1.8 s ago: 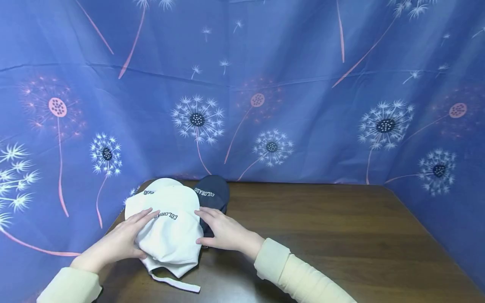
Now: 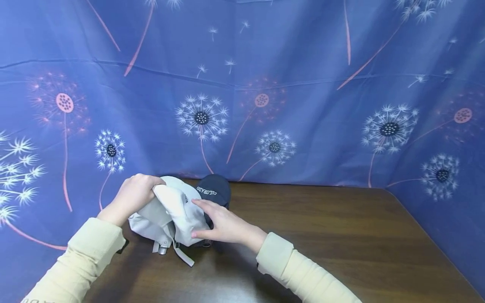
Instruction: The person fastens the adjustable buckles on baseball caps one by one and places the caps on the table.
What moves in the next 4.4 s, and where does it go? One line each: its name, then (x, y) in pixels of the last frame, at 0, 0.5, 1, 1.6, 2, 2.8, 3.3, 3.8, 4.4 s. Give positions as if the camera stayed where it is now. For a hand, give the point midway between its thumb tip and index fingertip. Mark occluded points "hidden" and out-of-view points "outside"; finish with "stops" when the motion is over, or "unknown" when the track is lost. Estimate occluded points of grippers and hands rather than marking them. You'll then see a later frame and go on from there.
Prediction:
white baseball cap with COLORADO lettering: (180, 212) (184, 193) (197, 176) (231, 172) (252, 176) (263, 200) (265, 208) stops
left hand: (163, 189) (169, 168) (182, 155) (208, 158) (228, 166) (241, 190) (244, 200) stops
right hand: (195, 219) (202, 208) (220, 185) (257, 164) (276, 159) (284, 182) (284, 191) (289, 187) (298, 196)

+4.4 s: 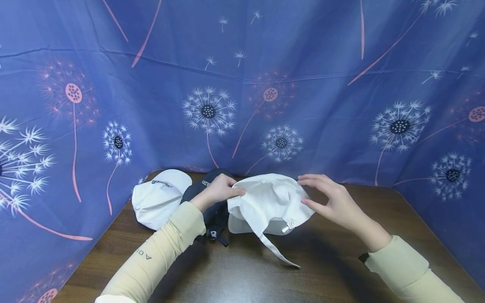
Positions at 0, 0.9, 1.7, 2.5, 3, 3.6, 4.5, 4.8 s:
left hand: (248, 193) (249, 193) (246, 194) (245, 184) (272, 195) (283, 197) (279, 181) (278, 178)
right hand: (306, 193) (297, 214) (309, 209) (309, 195) (307, 192) (307, 191) (304, 193) (302, 191)

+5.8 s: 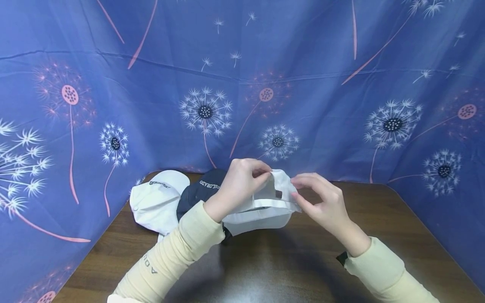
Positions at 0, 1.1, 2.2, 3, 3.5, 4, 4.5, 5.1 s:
left hand: (275, 173) (276, 175) (279, 174) (281, 176) (281, 177) (283, 181) (283, 185) (285, 192)
right hand: (297, 190) (297, 192) (295, 188) (286, 188) (286, 190) (286, 194) (291, 200) (296, 204)

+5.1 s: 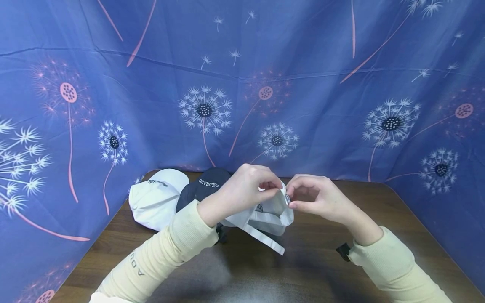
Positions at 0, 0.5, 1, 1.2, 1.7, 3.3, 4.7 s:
left hand: (285, 191) (283, 195) (283, 196) (282, 196) (279, 194) (259, 237) (275, 242)
right hand: (295, 203) (297, 202) (296, 203) (296, 202) (296, 200) (299, 186) (299, 186)

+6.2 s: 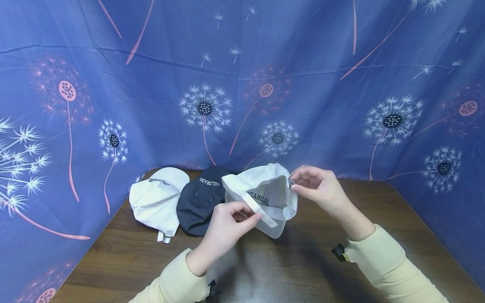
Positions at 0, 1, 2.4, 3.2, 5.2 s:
left hand: (264, 219) (266, 182) (259, 177) (260, 179) (273, 180)
right hand: (298, 186) (293, 184) (286, 186) (284, 187) unknown

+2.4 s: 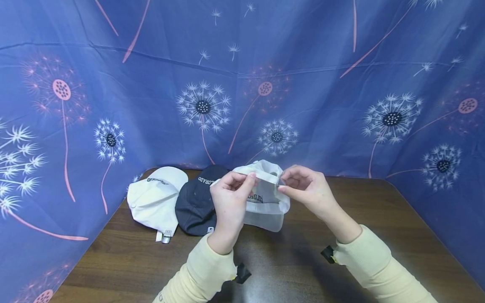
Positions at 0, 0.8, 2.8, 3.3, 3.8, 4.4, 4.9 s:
left hand: (259, 177) (260, 178) (273, 180) (273, 177) (275, 178) (275, 178) (278, 181)

